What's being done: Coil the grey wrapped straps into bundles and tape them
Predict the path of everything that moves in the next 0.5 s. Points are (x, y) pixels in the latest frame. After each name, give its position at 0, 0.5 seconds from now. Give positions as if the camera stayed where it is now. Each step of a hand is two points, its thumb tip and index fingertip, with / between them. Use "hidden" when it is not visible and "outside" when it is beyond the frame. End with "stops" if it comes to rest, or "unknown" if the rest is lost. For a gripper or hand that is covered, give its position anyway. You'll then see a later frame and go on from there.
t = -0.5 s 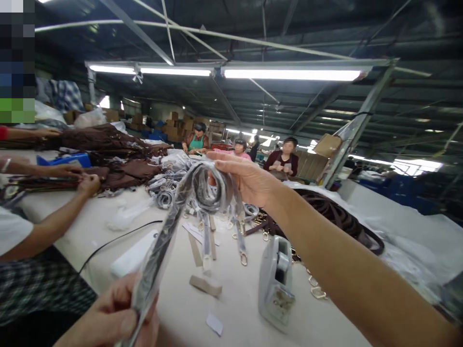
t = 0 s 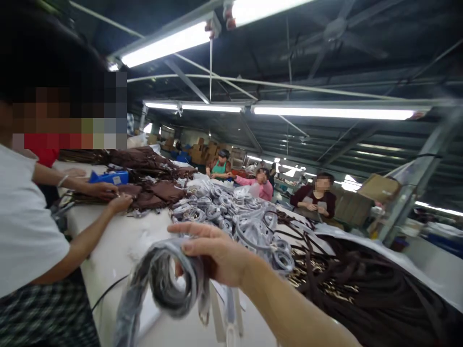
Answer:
right hand: (178, 248)/(168, 229) (127, 346)/outside

